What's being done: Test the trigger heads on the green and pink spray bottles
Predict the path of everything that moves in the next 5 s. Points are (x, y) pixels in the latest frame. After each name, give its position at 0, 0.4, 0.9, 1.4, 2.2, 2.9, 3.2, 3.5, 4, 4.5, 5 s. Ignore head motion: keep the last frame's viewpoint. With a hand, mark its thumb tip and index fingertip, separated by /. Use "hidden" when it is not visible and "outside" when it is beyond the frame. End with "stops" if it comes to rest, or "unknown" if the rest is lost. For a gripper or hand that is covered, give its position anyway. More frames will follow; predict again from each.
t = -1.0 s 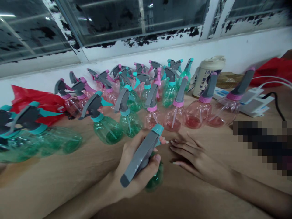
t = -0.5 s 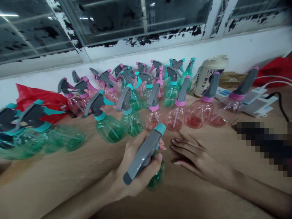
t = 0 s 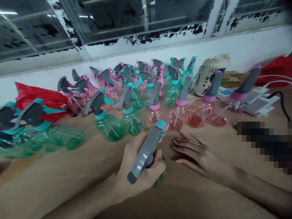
left hand: (157, 153)/(165, 134) (158, 156)/(167, 131) (158, 157)/(170, 146) (161, 150)/(164, 136) (157, 151)/(163, 141) (157, 144)/(162, 132) (164, 153)/(166, 131) (163, 155)/(164, 137) (162, 147)/(164, 139) (160, 146)/(163, 124) (159, 145)/(162, 137)

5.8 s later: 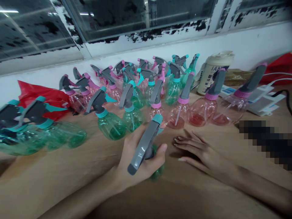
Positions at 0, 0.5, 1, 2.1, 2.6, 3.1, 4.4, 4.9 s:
green spray bottle with grey trigger head: (151, 154) (151, 155) (148, 155) (84, 138) (84, 128) (83, 128) (82, 125) (82, 125)
green spray bottle with grey trigger head: (108, 119) (108, 119) (108, 119) (106, 124) (108, 122) (105, 128) (163, 178) (151, 160)
left hand: (163, 145)/(164, 129) (169, 159)/(161, 126) (159, 153)/(149, 140) (83, 133)/(79, 130) (86, 122)/(81, 116) (84, 124)/(67, 112) (172, 158)/(173, 154) (158, 144)/(163, 133)
right hand: (183, 160)/(174, 147) (182, 158)/(175, 147) (180, 159)/(174, 147) (99, 134)/(113, 111) (99, 132)/(116, 111) (96, 140)/(114, 119) (158, 206)/(161, 156) (178, 152)/(170, 141)

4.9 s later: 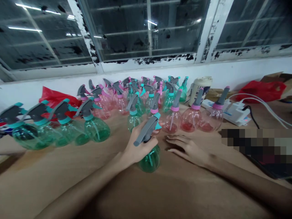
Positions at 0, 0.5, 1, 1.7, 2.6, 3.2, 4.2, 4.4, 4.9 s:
green spray bottle with grey trigger head: (149, 148) (146, 141) (145, 141) (144, 141) (145, 138) (143, 136) stops
left hand: (154, 137)/(159, 129) (153, 136)/(155, 128) (150, 134)/(156, 128) (151, 135)/(153, 133) (150, 136)/(155, 132) (150, 136)/(153, 135) (151, 135)/(154, 131) (152, 135)/(154, 130) (149, 133)/(152, 131)

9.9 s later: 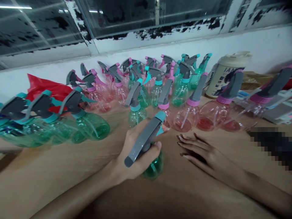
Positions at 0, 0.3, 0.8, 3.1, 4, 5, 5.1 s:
green spray bottle with grey trigger head: (150, 152) (151, 151) (149, 152) (112, 117) stops
green spray bottle with grey trigger head: (137, 113) (137, 113) (137, 113) (143, 152) (161, 165) (164, 154) (165, 153)
right hand: (188, 158)/(178, 146) (187, 158)/(178, 145) (186, 157)/(177, 145) (137, 170)/(150, 134) (185, 176)/(178, 153) (188, 162)/(180, 150) (188, 162)/(180, 149)

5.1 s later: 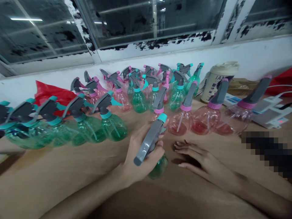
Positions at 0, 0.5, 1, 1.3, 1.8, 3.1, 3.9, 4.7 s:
left hand: (161, 143)/(163, 139) (162, 143)/(169, 134) (162, 143)/(167, 143) (162, 142)/(167, 139) (162, 141)/(167, 142) (162, 141)/(165, 139) (163, 143)/(167, 139) (164, 142)/(165, 139)

